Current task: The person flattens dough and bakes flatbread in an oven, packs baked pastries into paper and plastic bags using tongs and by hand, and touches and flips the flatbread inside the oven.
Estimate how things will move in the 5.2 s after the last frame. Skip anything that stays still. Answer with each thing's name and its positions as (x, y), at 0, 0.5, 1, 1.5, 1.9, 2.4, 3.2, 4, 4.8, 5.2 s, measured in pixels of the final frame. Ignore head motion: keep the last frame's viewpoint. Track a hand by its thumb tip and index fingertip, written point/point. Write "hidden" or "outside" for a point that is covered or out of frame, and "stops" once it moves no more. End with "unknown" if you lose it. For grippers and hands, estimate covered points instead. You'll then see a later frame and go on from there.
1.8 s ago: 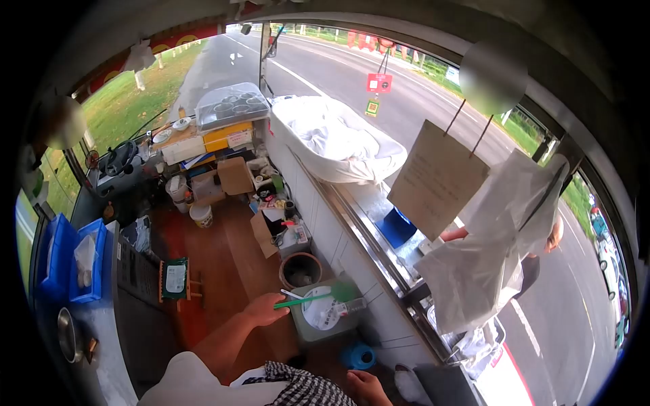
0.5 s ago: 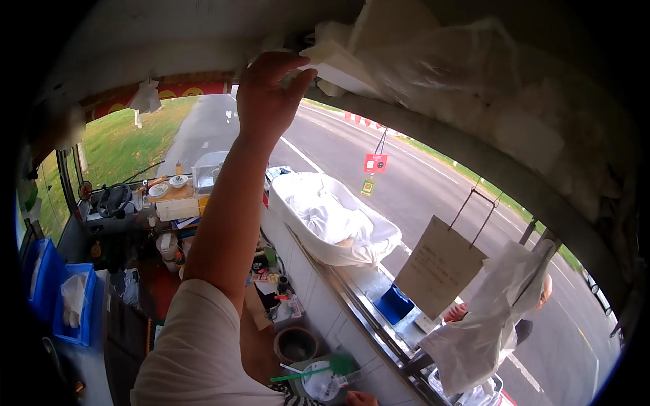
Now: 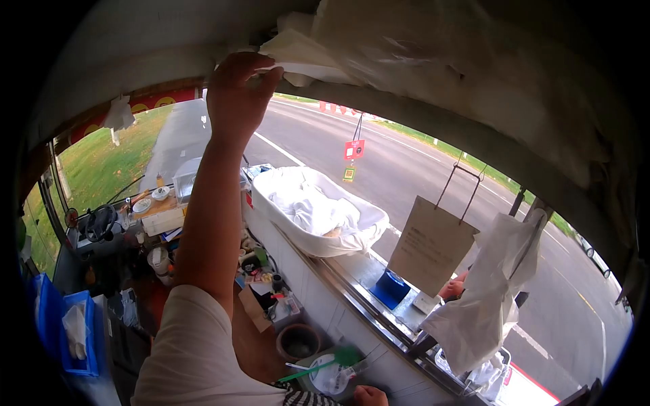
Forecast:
white paper bag: (310, 69) (272, 140) (239, 223) (359, 327) (332, 356) (365, 393) (411, 404) (434, 405) (468, 404) (470, 396)
left hand: (276, 72)/(270, 62) (249, 69)/(247, 58) (202, 59)/(177, 51) (335, 301)/(336, 299) (312, 341)/(312, 339) (352, 379)/(354, 374) (406, 396)/(411, 392) outside/(432, 403) outside/(464, 405) (470, 402)/(467, 397)
right hand: (360, 387)/(357, 390) (360, 392)/(359, 393) (359, 392)/(359, 392) (381, 387)/(379, 386) (380, 400)/(378, 397) (376, 393)/(377, 387) (422, 398)/(417, 400) outside (460, 405)/outside (465, 397)/(462, 399)

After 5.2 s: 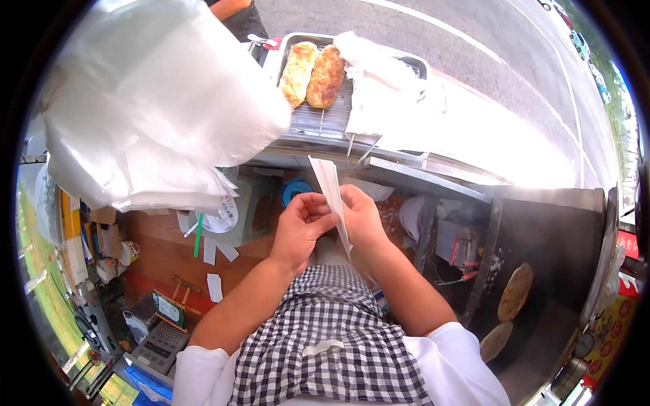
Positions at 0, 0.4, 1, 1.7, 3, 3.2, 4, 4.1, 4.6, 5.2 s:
white paper bag: (332, 201) (321, 194) (325, 211) (323, 207) (301, 188) (297, 187) (298, 174) (300, 169) (298, 157) (300, 158)
metal tongs: (362, 147) (362, 147) (362, 147) (362, 147) (434, 129) (457, 165) (435, 112) (427, 113) (384, 180) (384, 183)
white cloth: (381, 86) (381, 86) (381, 86) (381, 86) (381, 86) (381, 86) (392, 85) stops
left hand: (336, 217)/(327, 203) (321, 202)/(314, 184) (326, 209)/(323, 193) (317, 206)/(311, 207) (288, 181)/(286, 180) (285, 178)/(283, 178) (286, 177)/(284, 173) (287, 174)/(286, 171) (287, 165)/(285, 162) (286, 163)/(287, 160)
right hand: (330, 196)/(329, 199) (317, 193)/(317, 193) (340, 203)/(329, 197) (338, 202)/(332, 196) (450, 160)/(456, 148) (486, 205)/(489, 189) (457, 168)/(457, 147) (456, 181)/(456, 155) (448, 232)/(438, 206) (448, 230)/(436, 205)

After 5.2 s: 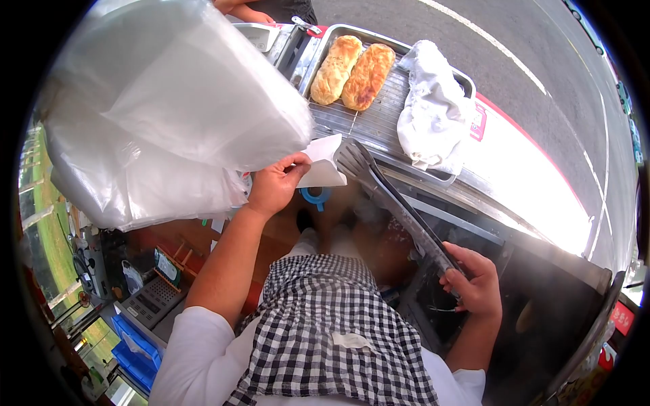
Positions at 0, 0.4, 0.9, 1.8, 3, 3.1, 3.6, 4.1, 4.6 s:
white paper bag: (321, 163) (322, 162) (334, 169) (315, 148) (356, 124) (364, 124) (376, 107) (398, 96) (408, 107)
metal tongs: (400, 208) (400, 210) (390, 222) (407, 200) (459, 96) (452, 103) (436, 136) (453, 146) (483, 158)
browned oblong pastry: (368, 76) (368, 76) (368, 76) (368, 76) (427, 38) (422, 45) (407, 64) (415, 90) (434, 110)
left hand: (306, 165)/(308, 163) (305, 168)/(306, 165) (318, 176)/(320, 172) (281, 151)/(281, 145) (343, 124)/(342, 120) (351, 120)/(350, 117) (365, 105)/(363, 101) (385, 98)/(386, 95) (400, 112)/(402, 98)
right hand: (450, 273)/(446, 246) (450, 273)/(445, 245) (435, 268)/(428, 241) (470, 254)/(458, 229) (485, 170)/(480, 145) (480, 176)/(476, 151) (464, 220)/(470, 189) (464, 225)/(473, 200) (475, 218)/(485, 201)

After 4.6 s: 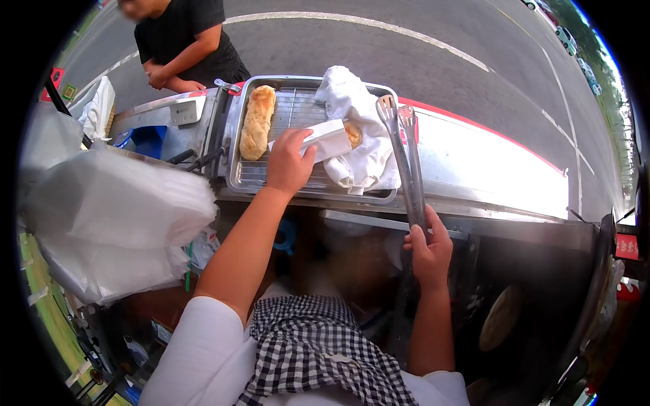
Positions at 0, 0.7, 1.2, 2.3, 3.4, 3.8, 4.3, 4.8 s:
white paper bag: (322, 141) (303, 151) stops
metal tongs: (408, 164) (366, 143) (367, 155) stops
clear plastic bag: hidden hidden (130, 251) (174, 340) outside outside (318, 397) outside
left hand: (313, 150)/(311, 136) (201, 271)/(196, 260) (121, 253)/(103, 242) (216, 337)/(213, 331) (289, 358)/(290, 355) (315, 356)/(307, 353) (302, 349)/(300, 353) (310, 400)/(296, 396)
right hand: (414, 227)/(423, 206) (372, 188)/(400, 170) (318, 282)/(331, 262) (219, 352)/(221, 333) (357, 381)/(362, 364) outside (335, 378)/(338, 376) (320, 405)/(356, 405)

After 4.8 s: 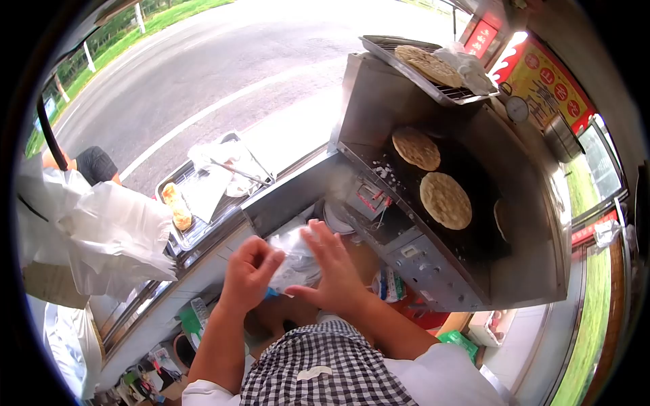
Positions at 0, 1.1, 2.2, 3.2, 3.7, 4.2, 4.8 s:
clear plastic bag: (295, 259) (287, 273) (454, 73) (370, 158) (234, 258) (210, 264) (180, 180)
round flatbread: (428, 65) (428, 65) (420, 58) (346, 148) (240, 255) (234, 272) (185, 207)
left hand: (275, 253)/(267, 260) (212, 218)/(237, 218) (450, 129)/(454, 138) (268, 127)/(275, 134) (187, 233)/(198, 240) (204, 249)/(207, 243) (164, 191)/(162, 188)
right hand: (302, 270)/(313, 237) (337, 277)/(318, 284) (432, 67)/(436, 69) (385, 172)/(389, 147) (289, 239)/(283, 239) (230, 247)/(230, 244) (208, 156)/(200, 159)

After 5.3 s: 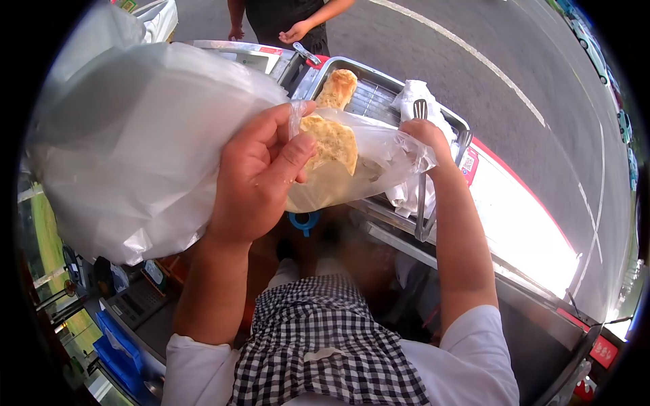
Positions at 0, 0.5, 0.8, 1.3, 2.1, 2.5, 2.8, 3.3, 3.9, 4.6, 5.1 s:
white paper bag: (381, 142) (413, 77) (402, 91) (334, 144) (319, 160) (328, 126) (327, 131) (328, 132) (336, 134) (368, 122) (365, 94)
clear plastic bag: (350, 160) (355, 132) (349, 131) (328, 138) (318, 155) (324, 144) (326, 141) (329, 140) (342, 133) (367, 121) (364, 103)
round flatbread: (323, 160) (339, 132) (337, 124) hidden hidden (344, 137) (344, 134) (344, 138) (339, 128) hidden hidden
left hand: (308, 136)/(314, 107) (329, 96)/(336, 77) (326, 90)/(334, 74) (332, 93)/(342, 82) (326, 106)/(331, 92) (303, 113)/(307, 94) (308, 108)/(312, 86) (310, 108)/(313, 84) (304, 108)/(309, 97) (369, 108)/(368, 88) (384, 128)/(371, 78)
right hand: (403, 140)/(403, 133) (450, 89)/(450, 88) (448, 89)/(447, 86) (360, 107)/(352, 108) (326, 133)/(319, 129) (339, 142)/(357, 131) (341, 130)/(349, 146) (347, 127)/(358, 128) (413, 109)/(407, 103) (400, 93)/(389, 82) (398, 82)/(382, 72)

